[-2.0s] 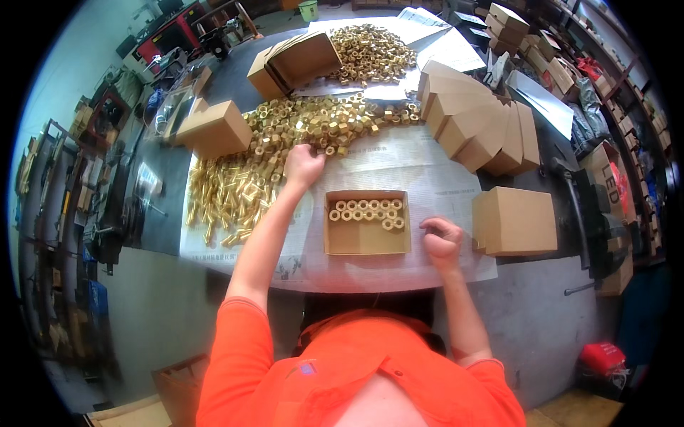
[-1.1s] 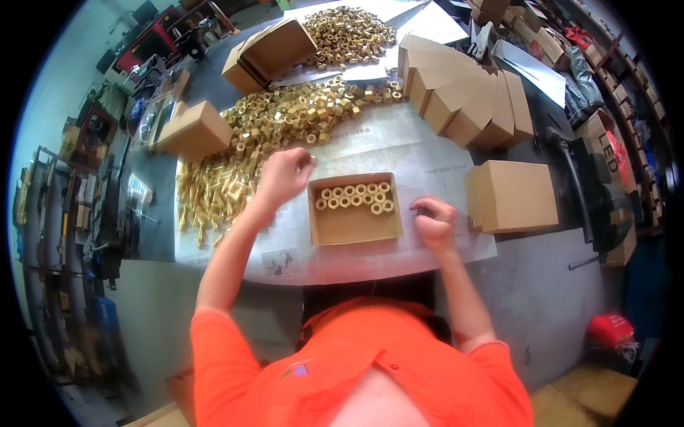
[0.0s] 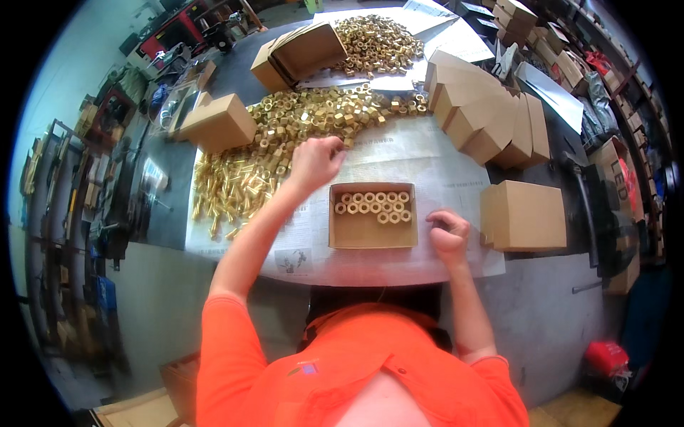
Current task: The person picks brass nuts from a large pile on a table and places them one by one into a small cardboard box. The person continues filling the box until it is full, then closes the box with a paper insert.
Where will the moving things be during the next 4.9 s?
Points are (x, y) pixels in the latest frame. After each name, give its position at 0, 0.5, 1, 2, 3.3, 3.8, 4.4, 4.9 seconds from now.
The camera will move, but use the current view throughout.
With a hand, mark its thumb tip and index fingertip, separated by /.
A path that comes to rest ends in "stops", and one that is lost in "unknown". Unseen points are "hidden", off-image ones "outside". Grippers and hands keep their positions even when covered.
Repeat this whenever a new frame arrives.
brass hex nut: hidden (335, 148) (369, 219) stops
brass hex nut: hidden hidden hidden (327, 143) (327, 161) (358, 218) stops
left hand: (346, 157)/(343, 154) (332, 153)/(329, 152) (363, 225)/(361, 223) (325, 150)/(322, 142) (326, 165)/(322, 162) (350, 225)/(348, 222) (357, 225)/(351, 222) (361, 223)/(352, 221)

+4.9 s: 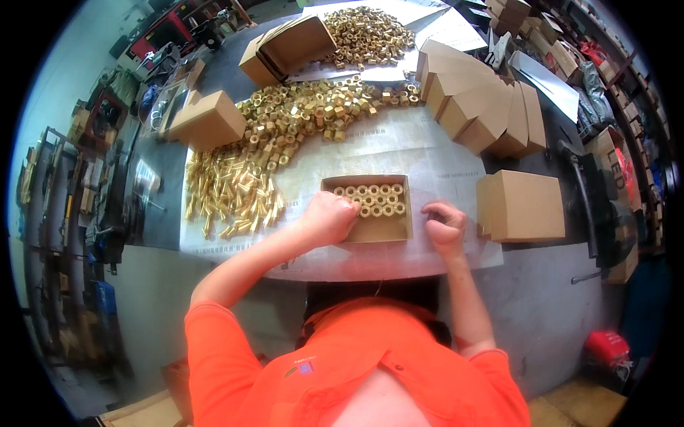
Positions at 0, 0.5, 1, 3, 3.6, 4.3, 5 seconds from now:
brass hex nut: hidden hidden (321, 160) (343, 213) stops
brass hex nut: hidden hidden hidden hidden hidden (286, 158) (335, 223)
left hand: (354, 216)/(345, 215) (331, 142)/(324, 135) (322, 165)/(321, 159) (338, 218)/(332, 222) (290, 153)/(294, 150) (287, 163)/(281, 163) (335, 228)/(332, 225)

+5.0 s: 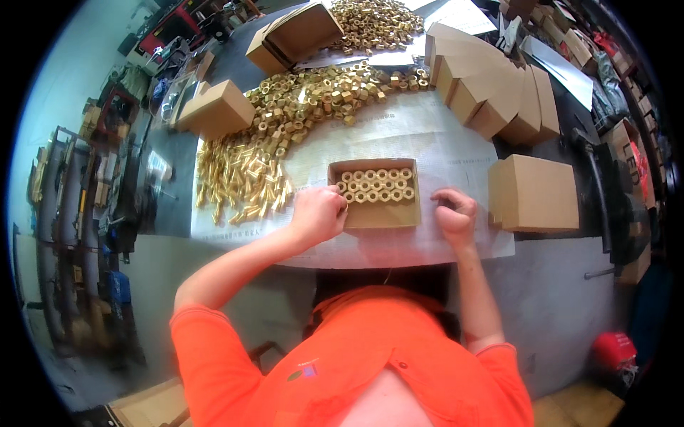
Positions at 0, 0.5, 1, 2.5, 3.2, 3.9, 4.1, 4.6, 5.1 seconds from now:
brass hex nut: hidden hidden hidden (298, 159) (351, 208) stops
brass hex nut: hidden hidden hidden hidden hidden hidden (292, 132) (308, 157) (308, 149)
left hand: (343, 213)/(340, 210) (337, 213)/(332, 213) (335, 209)/(329, 213) (298, 162)/(296, 160) (347, 215)/(347, 210) (316, 153)/(313, 151) (293, 148)/(295, 131) (307, 153)/(303, 153) (309, 155)/(303, 151)

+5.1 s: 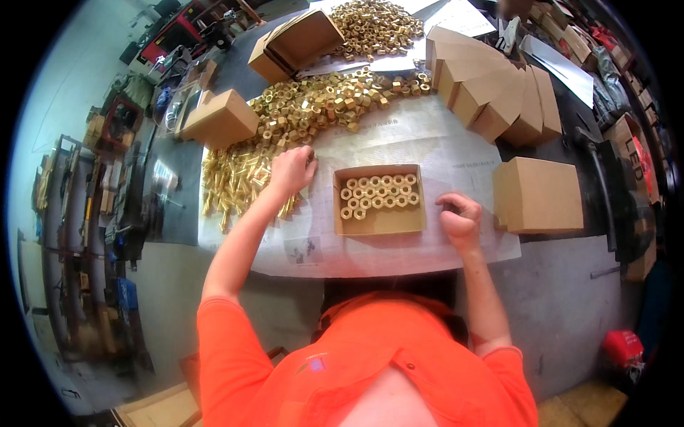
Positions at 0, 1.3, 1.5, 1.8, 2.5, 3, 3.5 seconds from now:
brass hex nut: (313, 157) (371, 215) stops
brass hex nut: hidden hidden hidden hidden (302, 139) (310, 143) (384, 215)
left hand: (314, 163)/(308, 159) (367, 222)/(366, 214) (368, 221)/(365, 215) (370, 220)/(366, 215) (302, 145)/(301, 138) (310, 146)/(304, 148) (383, 221)/(382, 218)

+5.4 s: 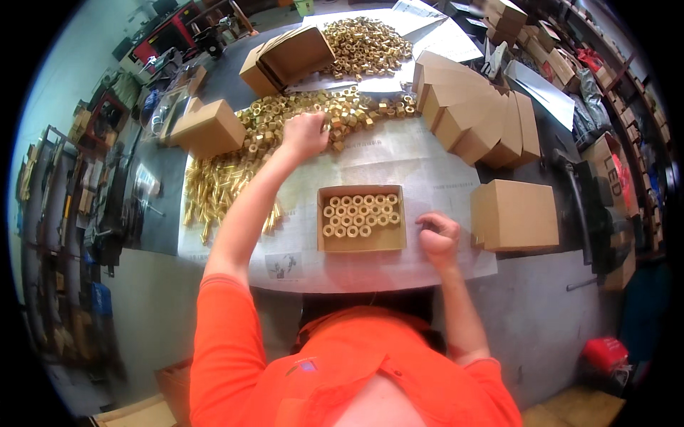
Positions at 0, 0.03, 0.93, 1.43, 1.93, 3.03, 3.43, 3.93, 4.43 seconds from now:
brass hex nut: (325, 124) (325, 126) (377, 230) stops
brass hex nut: hidden hidden hidden hidden hidden (315, 155) (321, 165) (321, 162) (387, 228)
left hand: (326, 131)/(319, 126) (326, 133)/(318, 128) (373, 235)/(371, 230) (372, 236)/(371, 228) (306, 150)/(315, 145) (316, 151)/(310, 157) (321, 153)/(313, 156) (322, 167)/(316, 163) (384, 238)/(384, 230)

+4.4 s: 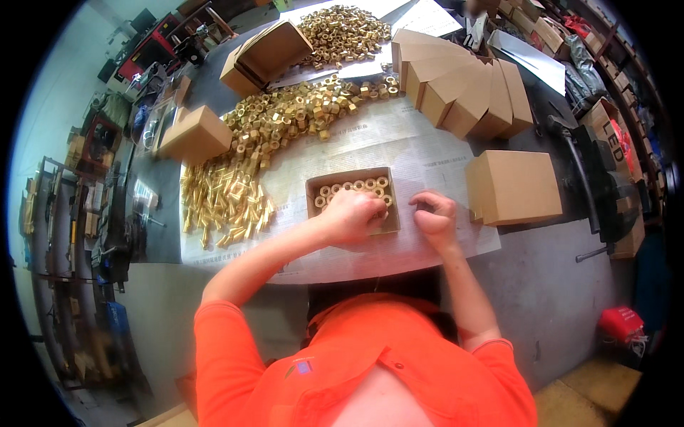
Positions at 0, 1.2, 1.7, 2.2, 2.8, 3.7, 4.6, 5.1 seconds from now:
brass hex nut: hidden (324, 124) (307, 134) (308, 158) (303, 157) (386, 222) stops
left hand: (379, 222)/(378, 215) (328, 124)/(313, 126) (305, 138)/(307, 130) (308, 164)/(303, 155) (302, 163)/(299, 158) (381, 228)/(385, 224) (328, 140)/(318, 138) (319, 143)/(312, 141)

